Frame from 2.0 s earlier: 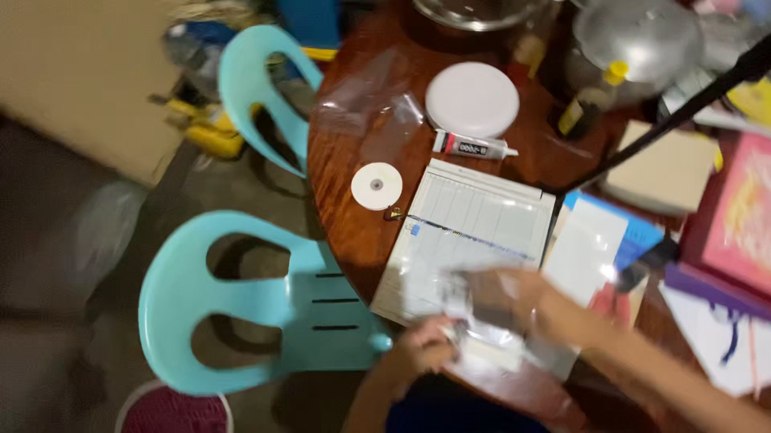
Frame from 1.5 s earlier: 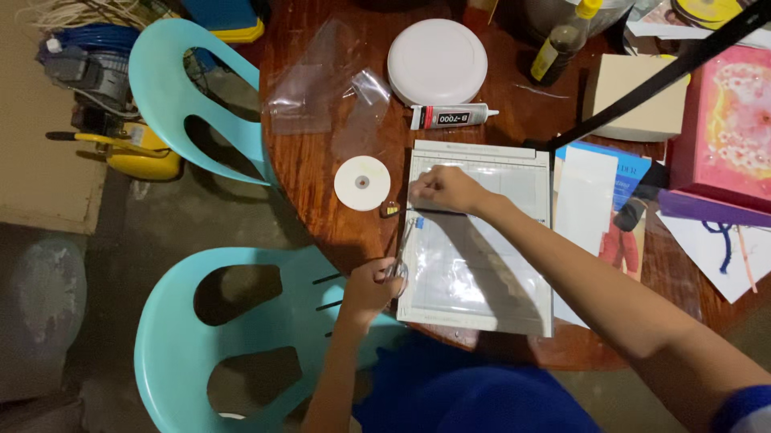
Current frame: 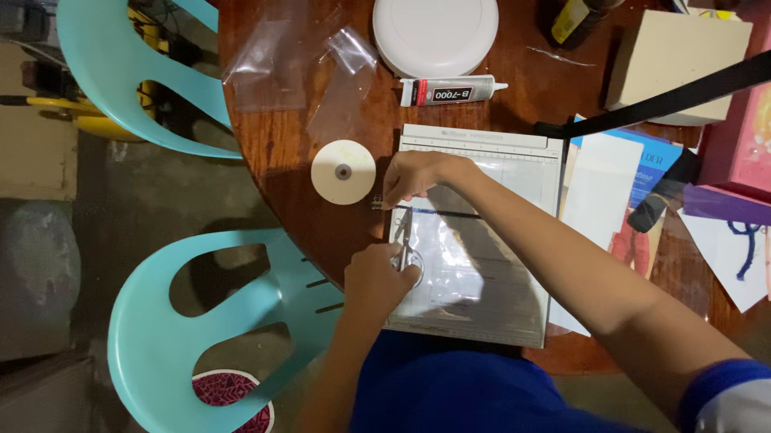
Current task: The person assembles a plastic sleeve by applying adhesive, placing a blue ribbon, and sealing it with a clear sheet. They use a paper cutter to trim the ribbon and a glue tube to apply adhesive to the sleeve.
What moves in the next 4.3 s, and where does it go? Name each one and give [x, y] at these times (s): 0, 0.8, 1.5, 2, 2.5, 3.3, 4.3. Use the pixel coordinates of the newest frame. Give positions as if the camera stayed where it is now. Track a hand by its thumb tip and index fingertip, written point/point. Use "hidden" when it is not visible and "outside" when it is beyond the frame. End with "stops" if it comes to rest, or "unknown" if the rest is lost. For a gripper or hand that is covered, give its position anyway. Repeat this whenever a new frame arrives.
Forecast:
scissors with clear handles: [405, 245] [403, 246] [371, 250] [369, 258] [369, 258] [369, 258] hidden
white ribbon spool: [343, 172] [343, 172] [343, 172] [352, 192] [344, 231] [361, 236] [361, 236]
blue glitter ribbon strip: hidden hidden hidden hidden [450, 261] [435, 354] [465, 284]
left hand: [415, 271]/[400, 255] [412, 269]/[401, 262] [366, 272]/[361, 253] [377, 203]/[341, 165] [329, 250]/[336, 222] [419, 348]/[424, 334] [397, 272]/[388, 269]
right hand: [387, 208]/[397, 205] [385, 208]/[390, 206] [363, 185]/[372, 192] [360, 188]/[370, 194] [515, 292]/[511, 301] [452, 365]/[446, 355] [542, 305]/[535, 290]

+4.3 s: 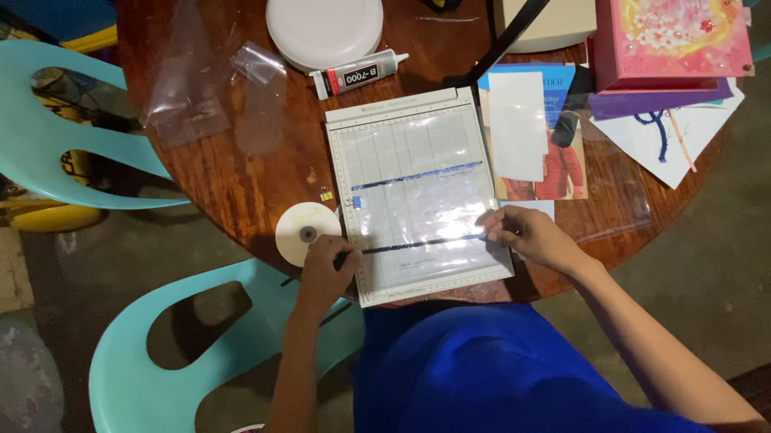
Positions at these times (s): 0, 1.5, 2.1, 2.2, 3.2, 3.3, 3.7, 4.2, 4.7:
right hand: [494, 238]/[485, 228] [493, 215]/[505, 199] stops

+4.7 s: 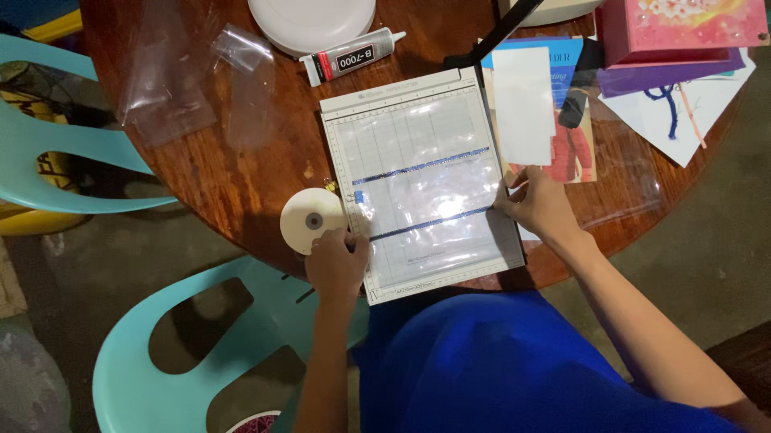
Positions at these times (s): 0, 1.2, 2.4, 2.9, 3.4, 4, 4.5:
blue glitter ribbon strip: [431, 224] [432, 225] [439, 225] [456, 223] [438, 233] [434, 224] [434, 224]
left hand: [365, 238]/[353, 246] [363, 232]/[346, 241] [398, 271]/[370, 235] [401, 266]/[382, 234] [418, 282]/[390, 243] [342, 285]/[329, 269] [342, 248]/[332, 252]
right hand: [498, 203]/[517, 185] [498, 205]/[519, 185] [500, 207]/[520, 192] [433, 262]/[415, 229] [484, 261]/[487, 222] [534, 234]/[554, 202] [469, 268]/[466, 228]

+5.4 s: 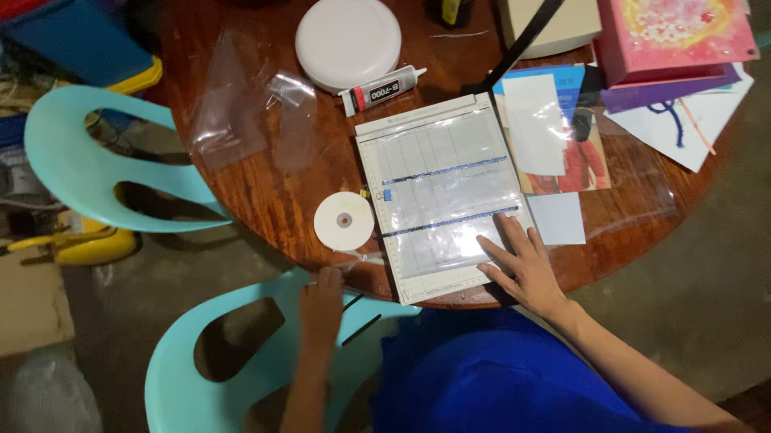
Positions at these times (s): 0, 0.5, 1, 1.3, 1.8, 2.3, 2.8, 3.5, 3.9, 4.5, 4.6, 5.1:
scissors with clear handles: [355, 261] [345, 275] [419, 303] [422, 288] [391, 267] [399, 266] [398, 266] [356, 236] [360, 220] [359, 230] stops
blue glitter ribbon strip: [451, 221] [451, 221] [451, 221] [451, 221] [451, 221] [451, 221] [451, 221] [451, 221] [451, 221] [451, 221] [451, 228] [458, 247]
clear plastic sleeve with blue trim: [446, 191] [446, 191] [446, 191] [446, 191] [446, 191] [446, 191] [446, 191] [446, 191] [443, 197] [443, 200] [443, 199] [449, 218]
left hand: [336, 282]/[334, 274] [329, 288]/[329, 286] [418, 325]/[415, 325] [435, 321]/[415, 291] [406, 289]/[388, 282] [411, 282]/[395, 272] [410, 284]/[396, 273] [367, 256]/[356, 243] [359, 242]/[350, 222] [429, 273]/[425, 247] [429, 273]/[425, 247] [397, 263]/[392, 256]
right hand: [484, 271]/[480, 238] [476, 281]/[478, 241] [424, 285]/[411, 289] [423, 278]/[410, 283] [446, 278]/[431, 249] [452, 273]/[433, 250] [452, 274]/[434, 251] [477, 270]/[463, 250] [485, 274]/[475, 257] [459, 279]/[448, 249] [459, 278]/[448, 248] [488, 286]/[472, 263]

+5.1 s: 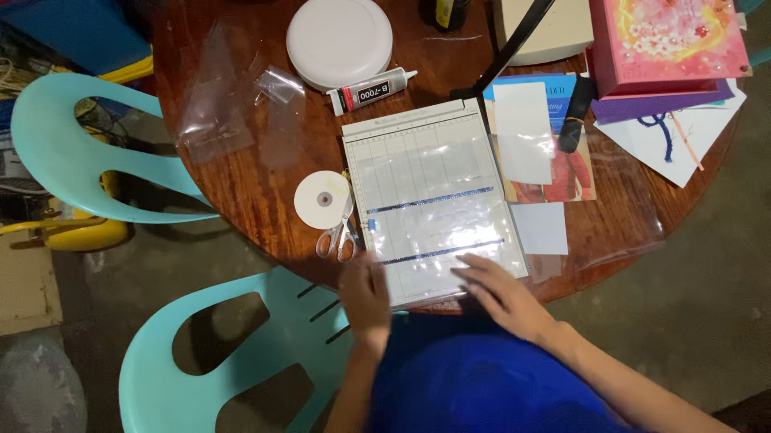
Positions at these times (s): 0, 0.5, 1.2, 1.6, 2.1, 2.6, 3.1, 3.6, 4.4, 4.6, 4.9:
blue glitter ribbon strip: [441, 251] [434, 240] [428, 222] stops
clear plastic sleeve with blue trim: [435, 221] [428, 211] [423, 198] stops
left hand: [381, 264]/[377, 257] [370, 228]/[358, 216] [360, 170]/[356, 146] [350, 159]/[349, 138] [339, 156]/[350, 133] [347, 176]/[355, 175] [364, 181]/[350, 177] [363, 186]/[350, 180] [355, 185]/[353, 185] [362, 198]/[357, 194] [362, 201]/[355, 197]
right hand: [471, 291]/[456, 267] [469, 254]/[468, 211] [465, 242]/[464, 198] [464, 240]/[464, 196] [464, 239]/[465, 194] [459, 236]/[462, 192] [385, 186]/[386, 149] [373, 188]/[395, 136] [471, 188]/[471, 159] stops

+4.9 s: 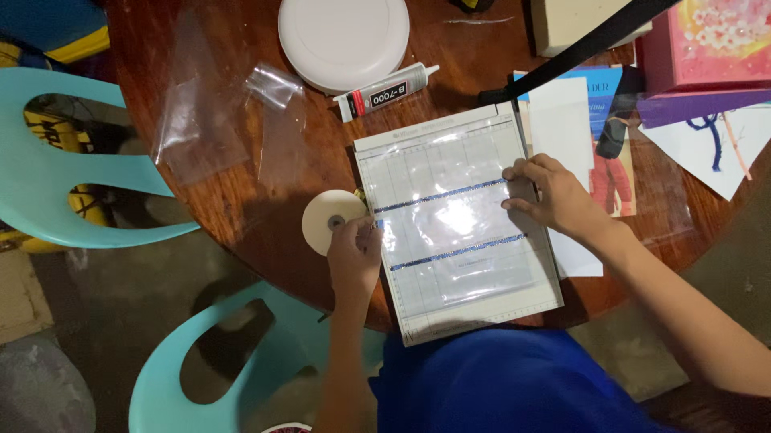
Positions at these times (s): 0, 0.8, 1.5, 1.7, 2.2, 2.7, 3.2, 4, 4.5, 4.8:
clear plastic sheet: [648, 216] [648, 216] [648, 216] [648, 216] [648, 216] [648, 216] [586, 259] [456, 237] stops
left hand: [380, 229]/[371, 221] [357, 245]/[358, 254] [380, 329]/[386, 331] [363, 266]/[369, 262] [380, 220]/[373, 221] [376, 246]/[365, 245] [364, 247]/[370, 242] [373, 215]/[369, 223] [372, 219]/[372, 226] [380, 250]/[362, 234]
right hand: [505, 208]/[506, 176] [520, 202]/[507, 176] [505, 215]/[508, 173] [502, 213]/[505, 172] [543, 200]/[528, 196] [663, 223]/[660, 210] [639, 232]/[649, 235] [545, 185]/[525, 197] [542, 182]/[520, 196] [539, 190]/[517, 195]

